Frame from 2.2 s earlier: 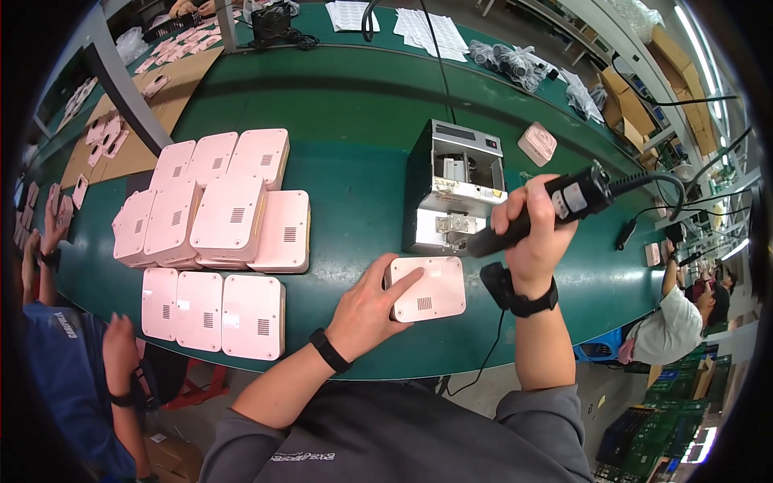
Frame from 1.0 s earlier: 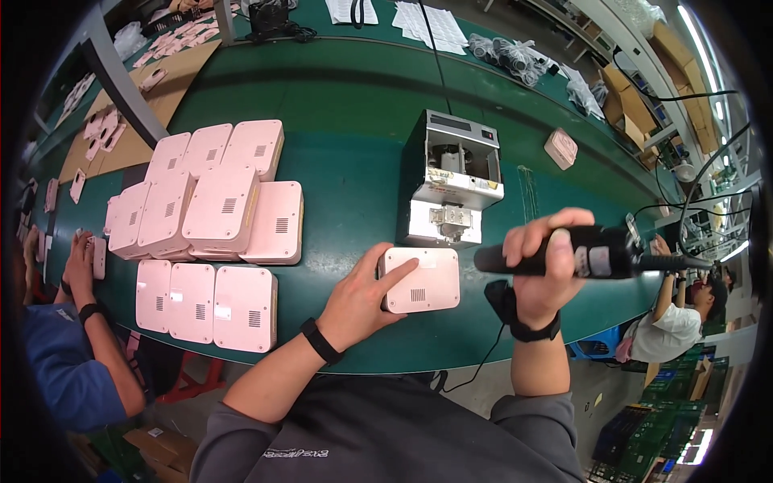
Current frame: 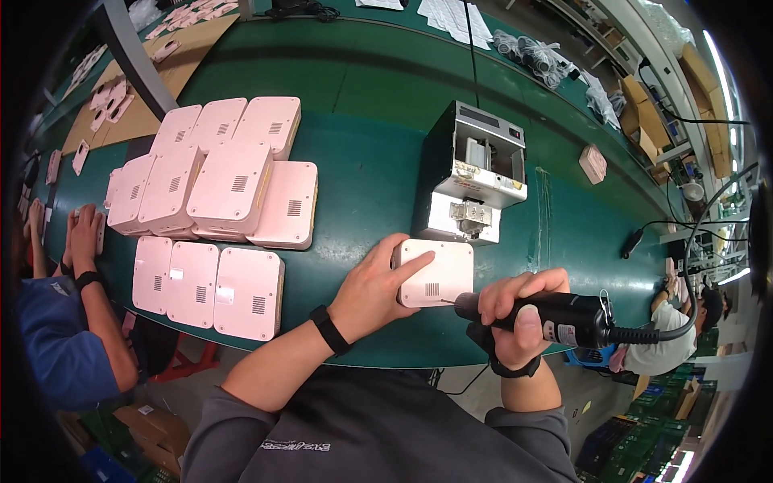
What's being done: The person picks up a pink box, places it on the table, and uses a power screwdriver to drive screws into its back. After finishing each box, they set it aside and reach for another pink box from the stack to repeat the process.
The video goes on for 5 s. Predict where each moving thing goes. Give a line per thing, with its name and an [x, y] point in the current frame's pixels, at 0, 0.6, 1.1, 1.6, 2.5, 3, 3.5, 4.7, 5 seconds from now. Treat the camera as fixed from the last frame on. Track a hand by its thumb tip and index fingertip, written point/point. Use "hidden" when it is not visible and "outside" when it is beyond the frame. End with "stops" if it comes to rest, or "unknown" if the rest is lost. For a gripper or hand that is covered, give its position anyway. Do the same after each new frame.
black power screwdriver: [541, 316] [581, 243] [532, 317] [498, 326] [567, 308] [534, 295] [562, 311] [568, 217] [563, 228]
pink plastic box: [435, 273] [433, 278] [425, 274] [423, 276] [358, 291] [406, 104] stops
pink plastic box: [249, 293] [249, 293] [249, 293] [249, 293] [249, 293] [249, 293] [251, 285] [420, 274] [420, 274]
left hand: [413, 303]/[433, 255] [411, 305]/[429, 256] [417, 302]/[432, 253] [418, 302]/[432, 254] [328, 284]/[356, 294] [362, 191]/[360, 173] [281, 327]/[265, 285] [392, 309]/[412, 259] [392, 307]/[413, 259]
right hand: [522, 312]/[527, 284] [581, 221]/[579, 209] [529, 313]/[528, 277] [466, 335]/[481, 294] [581, 290]/[580, 282] [523, 280]/[535, 274] [561, 294]/[567, 289] [569, 181]/[561, 180] [559, 204]/[551, 200]

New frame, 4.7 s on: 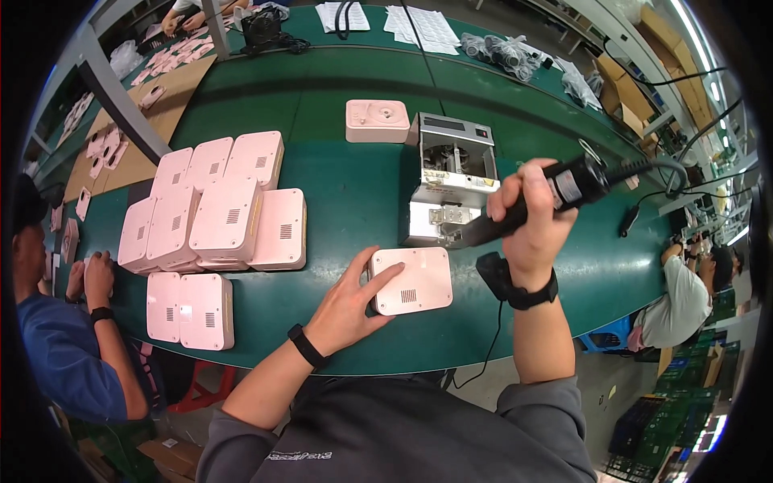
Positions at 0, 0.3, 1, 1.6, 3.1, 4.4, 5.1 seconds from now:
black power screwdriver: [537, 203] [535, 215] [525, 224] [546, 206] [533, 208] [495, 231] [534, 191]
pink plastic box: [411, 280] [410, 280] [419, 281] [428, 281] [443, 282] [435, 282] [403, 284]
right hand: [532, 168]/[525, 169] [526, 192]/[520, 190] [514, 207]/[510, 204] [539, 179]/[532, 177] [530, 182]/[521, 176] [474, 219]/[474, 208] [537, 167]/[527, 165]

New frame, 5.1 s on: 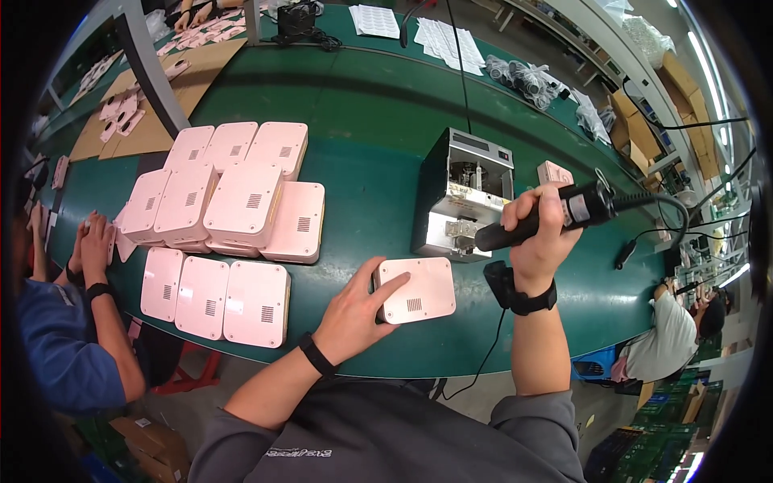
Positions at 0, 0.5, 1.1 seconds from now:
black power screwdriver: [550, 215] [549, 292] [532, 288]
right hand: [555, 194]/[545, 190] [552, 279]/[543, 265] [531, 277]/[527, 265]

